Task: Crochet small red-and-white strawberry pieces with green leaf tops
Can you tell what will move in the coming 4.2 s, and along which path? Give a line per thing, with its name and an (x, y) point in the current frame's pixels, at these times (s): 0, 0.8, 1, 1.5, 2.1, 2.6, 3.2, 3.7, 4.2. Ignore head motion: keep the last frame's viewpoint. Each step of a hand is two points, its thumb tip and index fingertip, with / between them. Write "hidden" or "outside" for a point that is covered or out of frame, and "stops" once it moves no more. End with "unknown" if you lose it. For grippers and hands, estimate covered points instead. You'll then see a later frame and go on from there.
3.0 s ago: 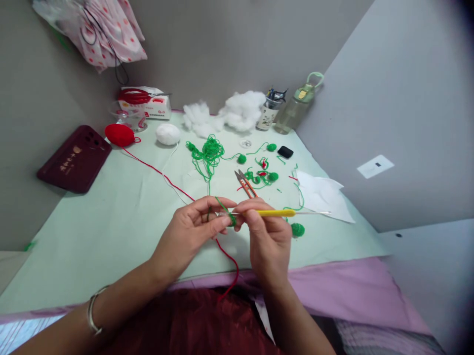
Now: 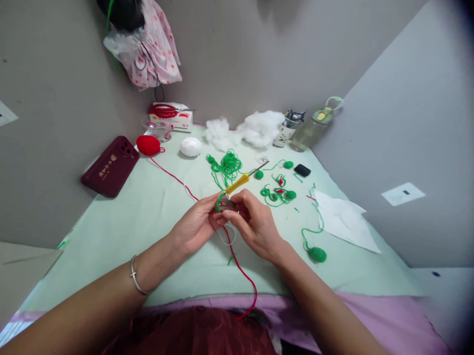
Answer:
yellow-handled crochet hook: (238, 183) (241, 186) (241, 187) (235, 183) (285, 248) (284, 249) (299, 234) (320, 279) (300, 299)
red-handled thread snips: (230, 205) (230, 207) (230, 209) (245, 200) hidden hidden hidden (264, 225) (264, 225)
small red, white and green crochet piece: (219, 203) (221, 204) (221, 205) (216, 201) (242, 236) (242, 239) (246, 239) (248, 240) (254, 240)
left hand: (228, 195)/(227, 198) (230, 198)/(228, 201) (230, 198)/(228, 202) (227, 194)/(223, 201) (250, 231)/(253, 225) (251, 236)/(248, 213) (245, 224)/(251, 218) (248, 234)/(253, 220) (255, 236)/(246, 207)
right hand: (224, 209)/(230, 210) (223, 210)/(229, 212) (225, 209)/(228, 213) (239, 203)/(242, 203) (266, 238)/(254, 227) (250, 234)/(246, 230) (281, 227)/(267, 232) (270, 252)/(257, 250) (260, 256)/(252, 249)

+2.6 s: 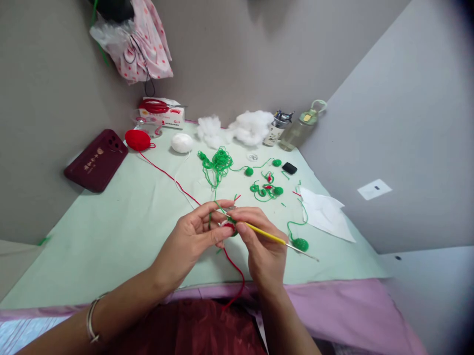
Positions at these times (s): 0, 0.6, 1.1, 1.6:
yellow-handled crochet hook: (265, 234) (280, 220) (294, 257) (277, 275)
small red, white and green crochet piece: (229, 227) (232, 227) (234, 227) (240, 227)
left hand: (237, 224)/(235, 204) (232, 213)/(238, 208) (235, 223)/(239, 210) (240, 224)/(234, 199)
right hand: (236, 222)/(232, 217) (265, 215)/(251, 220) (253, 238)/(241, 235) (245, 242)/(237, 234)

